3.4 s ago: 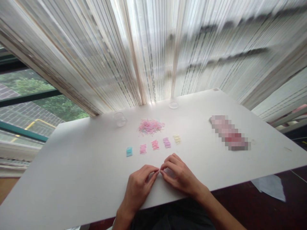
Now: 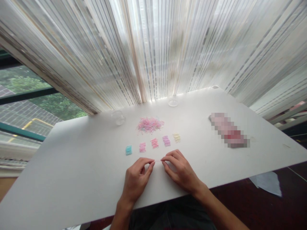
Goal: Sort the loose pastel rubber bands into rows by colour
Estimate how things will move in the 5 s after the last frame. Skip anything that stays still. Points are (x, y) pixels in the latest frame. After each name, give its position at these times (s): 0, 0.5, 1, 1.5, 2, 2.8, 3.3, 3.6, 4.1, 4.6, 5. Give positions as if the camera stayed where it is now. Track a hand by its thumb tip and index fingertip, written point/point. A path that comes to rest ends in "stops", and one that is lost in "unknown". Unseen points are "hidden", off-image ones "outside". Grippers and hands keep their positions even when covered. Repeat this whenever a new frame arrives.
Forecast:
pink rubber band: (158, 161) (154, 146) (143, 150) (143, 151) (142, 152) hidden hidden hidden hidden hidden hidden
left hand: (153, 163)/(154, 161) (151, 148)/(152, 148) (140, 152)/(140, 150) (140, 152)/(140, 151) (139, 153)/(140, 151) (149, 162)/(151, 157) (163, 166)/(164, 167) stops
right hand: (165, 162)/(160, 162) (166, 161)/(162, 162) (166, 162)/(162, 163) (165, 162)/(162, 163) (165, 162)/(162, 163) (177, 163)/(172, 162) (174, 165)/(171, 165) (172, 165)/(168, 161) (172, 165)/(168, 165) stops

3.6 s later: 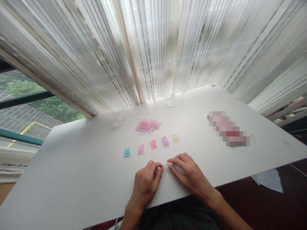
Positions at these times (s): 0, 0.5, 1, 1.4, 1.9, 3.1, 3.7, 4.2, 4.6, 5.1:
blue rubber band: (165, 167) (166, 167) (165, 168) (165, 167) (165, 167) (126, 155) (127, 156) hidden hidden hidden
light purple rubber band: hidden hidden hidden hidden hidden hidden hidden (169, 171) (167, 168) (165, 166)
left hand: (161, 168)/(162, 169) (161, 169)/(163, 168) (161, 169)/(162, 169) (160, 170)/(162, 169) (160, 169)/(162, 169) (124, 156)/(124, 155) (123, 159)/(123, 155) (164, 170)/(168, 169) (161, 168)/(163, 169) (161, 170)/(163, 167)
right hand: (171, 166)/(167, 163) (171, 167)/(167, 167) (170, 167)/(167, 166) (171, 167)/(168, 167) (171, 167)/(168, 167) (172, 164)/(169, 166) (174, 162)/(170, 164) (174, 172)/(171, 172) (174, 166)/(171, 169) (169, 165)/(166, 167)

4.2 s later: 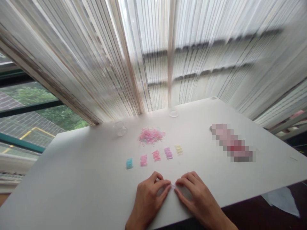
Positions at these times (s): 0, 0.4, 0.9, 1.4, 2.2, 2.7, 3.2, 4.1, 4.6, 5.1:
light purple rubber band: (173, 186) (171, 183) (169, 180) (168, 179) (169, 179) (169, 179) (145, 162) (170, 161) stops
left hand: (168, 186)/(171, 184) (164, 183)/(167, 184) (164, 184)/(167, 182) (163, 183)/(166, 182) (163, 183)/(165, 183) (164, 183)/(167, 183) (143, 163)/(143, 162) (168, 163)/(169, 162) (167, 180)/(167, 175) (170, 182)/(171, 183)
right hand: (178, 188)/(176, 188) (178, 180)/(176, 184) (173, 180)/(170, 182) (175, 181)/(171, 182) (175, 179)/(172, 180) (176, 178)/(173, 181) (177, 176)/(173, 176) (183, 168)/(180, 169) (175, 168)/(170, 163) (177, 169)/(172, 165)

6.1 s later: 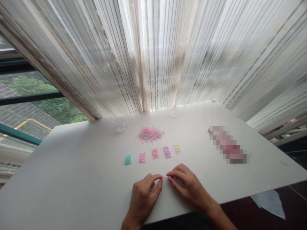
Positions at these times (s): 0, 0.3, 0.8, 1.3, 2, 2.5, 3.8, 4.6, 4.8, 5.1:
purple rubber band: (165, 176) (165, 177) (166, 177) (166, 177) (167, 156) (156, 157) (167, 159) hidden hidden hidden
left hand: (161, 180)/(163, 178) (161, 179)/(163, 178) (161, 180)/(163, 180) (160, 179)/(163, 179) (160, 179)/(163, 178) (156, 175)/(159, 174) (151, 171)/(151, 171) (144, 153)/(145, 154) (144, 135)/(145, 131) (145, 137)/(148, 129)
right hand: (171, 178)/(166, 177) (172, 177)/(168, 177) (172, 177)/(169, 179) (172, 176)/(169, 179) (171, 156)/(168, 157) (160, 157)/(158, 159) (172, 164)/(168, 162) (178, 137)/(175, 136) (177, 119)/(176, 123) (177, 123)/(175, 126)

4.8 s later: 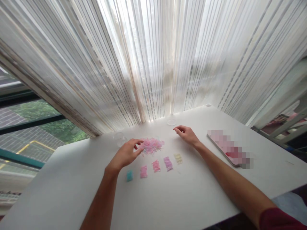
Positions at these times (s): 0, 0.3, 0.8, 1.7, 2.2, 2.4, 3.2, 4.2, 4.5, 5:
small clump of pastel rubber bands: hidden hidden hidden hidden (147, 141) (146, 141) (145, 141) (164, 187) (164, 192) (165, 195)
left hand: (143, 148)/(144, 144) (145, 149)/(148, 141) (146, 143)/(149, 144) (148, 150)/(150, 143) (145, 142)/(147, 143) (145, 142)/(147, 142) (145, 140)/(147, 141) (165, 193)/(168, 186) (163, 199)/(164, 189) (162, 200)/(163, 195)
right hand: (174, 128)/(174, 132) (174, 132)/(174, 135) (174, 133)/(174, 136) (173, 133)/(174, 137) (173, 134)/(174, 137) (173, 134)/(174, 137) (173, 134)/(173, 137) (175, 189)/(169, 184) (171, 196)/(165, 188) (172, 190)/(169, 191)

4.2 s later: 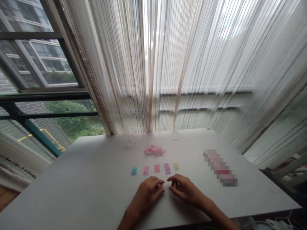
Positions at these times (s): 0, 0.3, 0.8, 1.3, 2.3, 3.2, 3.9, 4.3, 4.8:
purple rubber band: hidden hidden hidden hidden hidden hidden (167, 186) (172, 174) (169, 175)
left hand: (161, 191)/(165, 186) (160, 194)/(162, 186) (159, 195)/(160, 191) (159, 195)/(162, 191) (162, 190)/(165, 188) (161, 190)/(163, 188) stops
right hand: (171, 188)/(167, 183) (167, 194)/(163, 186) (168, 190)/(165, 191) (167, 191)/(165, 192) (168, 187)/(167, 189) (167, 186)/(166, 186) (167, 186)/(166, 188) (173, 175)/(172, 177) (173, 178)/(169, 179)

